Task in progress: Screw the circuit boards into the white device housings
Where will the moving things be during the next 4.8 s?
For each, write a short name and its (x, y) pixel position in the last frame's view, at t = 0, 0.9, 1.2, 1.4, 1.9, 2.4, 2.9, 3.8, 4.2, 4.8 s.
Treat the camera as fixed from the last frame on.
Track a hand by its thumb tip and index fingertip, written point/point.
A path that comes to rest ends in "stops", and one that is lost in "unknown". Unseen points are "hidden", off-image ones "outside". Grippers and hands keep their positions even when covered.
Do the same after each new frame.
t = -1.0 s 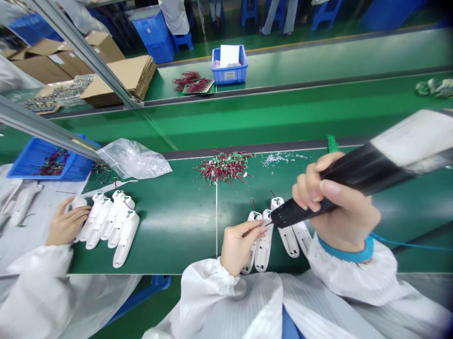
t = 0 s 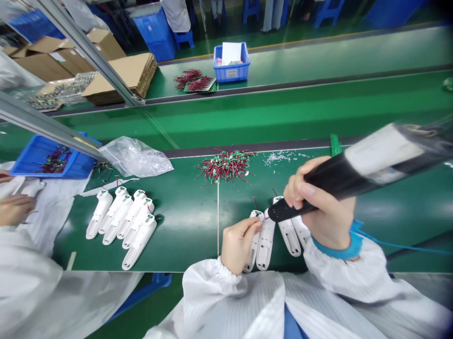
black electric screwdriver: (350, 172) (305, 166) (342, 167) (343, 168) (344, 172) (307, 166) (290, 166) (331, 177) (328, 182) (334, 182)
left hand: (259, 223)/(263, 222) (253, 219)/(261, 229) (254, 216)/(267, 228) (255, 216)/(269, 228) (255, 216)/(266, 226) (256, 223)/(266, 231) (253, 222)/(264, 228) (253, 216)/(266, 224) stops
right hand: (297, 184)/(307, 173) (272, 175)/(277, 166) (296, 183)/(302, 170) (295, 185)/(301, 172) (295, 188)/(304, 176) (270, 177)/(277, 166) (257, 175)/(264, 167) (284, 194)/(291, 180) (283, 197)/(288, 183) (290, 194)/(297, 182)

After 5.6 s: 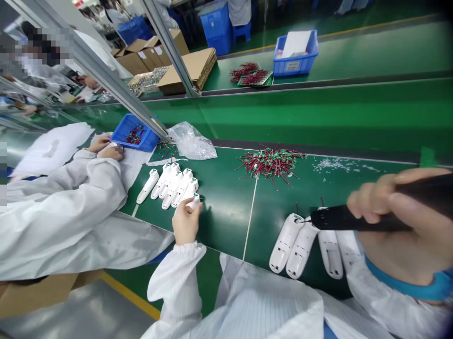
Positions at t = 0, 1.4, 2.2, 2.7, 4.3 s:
black electric screwdriver: (396, 207) (358, 176) (419, 185) (437, 187) outside
white device housing: (193, 203) (270, 228) (273, 236) stops
left hand: (204, 204)/(201, 202) (272, 232)/(264, 226) (281, 220)/(290, 218) (286, 228)/(293, 232) (271, 226)/(269, 212)
right hand: (381, 198)/(403, 183) (309, 182)/(318, 175) (345, 195)/(355, 183) (365, 194)/(375, 181) (411, 176)/(433, 168)

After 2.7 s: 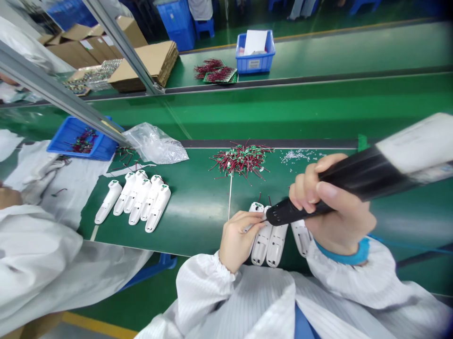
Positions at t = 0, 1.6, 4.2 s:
black electric screwdriver: (365, 172) (413, 162) hidden
white device housing: (158, 208) (158, 208) (248, 236)
white device housing: (151, 198) (151, 198) (238, 221)
white device housing: (139, 202) (139, 202) (224, 223)
white device housing: (134, 192) (134, 192) (216, 207)
white device housing: (124, 194) (124, 194) (204, 209)
white device housing: (108, 202) (108, 202) (193, 209)
left hand: (262, 223)/(268, 225) (250, 222)/(247, 209) (188, 205)/(182, 199)
right hand: (316, 185)/(323, 172) (349, 163)/(363, 155) unknown

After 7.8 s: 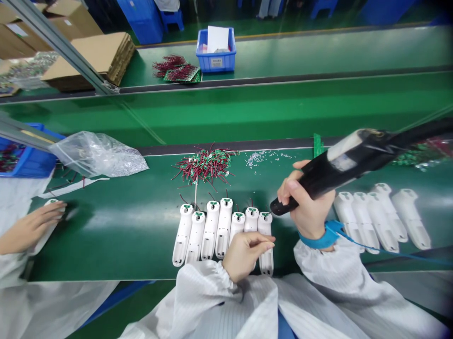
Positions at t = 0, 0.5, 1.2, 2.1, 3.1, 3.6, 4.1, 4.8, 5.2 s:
black electric screwdriver: (336, 169) (334, 169) (368, 181) (348, 170) (372, 180) (365, 186) (337, 166) (304, 165) (299, 165)
left hand: (276, 243)/(275, 248) (276, 243)/(276, 247) (271, 226)/(271, 228) (269, 234)/(274, 234) (271, 236)/(273, 236) (272, 236)/(276, 236) stops
right hand: (286, 180)/(297, 167) (285, 182)/(295, 168) (328, 187)/(335, 167) (293, 183)/(305, 168) (325, 192)/(329, 169) (314, 200)/(319, 177) (287, 180)/(298, 166) (266, 179)/(273, 166) (262, 180)/(268, 163)

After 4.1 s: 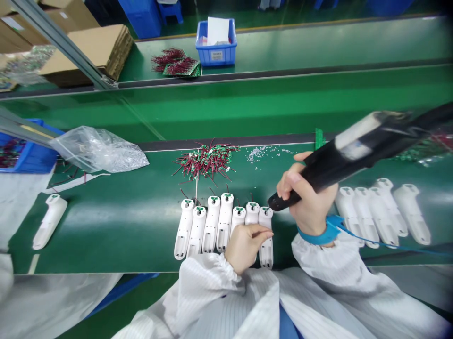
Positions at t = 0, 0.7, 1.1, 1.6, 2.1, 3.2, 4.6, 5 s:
black electric screwdriver: (340, 159) (306, 159) (301, 158) (305, 157) (363, 170) (302, 153) (329, 153) (333, 154)
left hand: (272, 233)/(275, 235) (272, 231)/(277, 234) (272, 231)/(277, 233) (272, 232)/(276, 234) (267, 227)/(267, 228) (263, 229)/(266, 231) (260, 225)/(263, 227) (260, 223)/(266, 227)
right hand: (289, 174)/(300, 160) (267, 173)/(274, 160) (263, 174)/(270, 157) (269, 173)/(274, 155) (317, 188)/(322, 161) (262, 171)/(270, 159) (277, 177)/(282, 158) (290, 175)/(292, 158)

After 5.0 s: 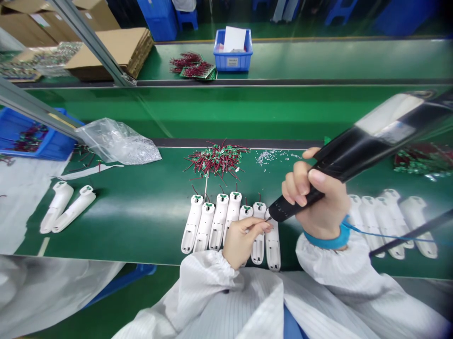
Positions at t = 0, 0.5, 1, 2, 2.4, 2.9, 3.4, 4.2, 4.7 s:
black electric screwdriver: (350, 155) (322, 153) (302, 153) (367, 150) (381, 178) (369, 171) (306, 157) (293, 157) (322, 149)
white device housing: (273, 240) (273, 240) (273, 240) (285, 238) stops
white device housing: (258, 234) (258, 234) (258, 234) (271, 232) stops
white device housing: (245, 217) (245, 217) (245, 217) (257, 234) stops
left hand: (267, 223)/(272, 228) (263, 229)/(267, 231) (264, 236)/(272, 231) (254, 231)/(255, 226) (263, 215)/(268, 210) (261, 219)/(269, 217) (261, 230)/(255, 207) stops
right hand: (307, 174)/(309, 158) (277, 166)/(286, 154) (264, 168)/(273, 161) (316, 152)/(331, 142) (361, 179)/(364, 155) (345, 169)/(346, 153) (267, 171)/(276, 163) (261, 171)/(267, 158) (280, 160)/(289, 146)

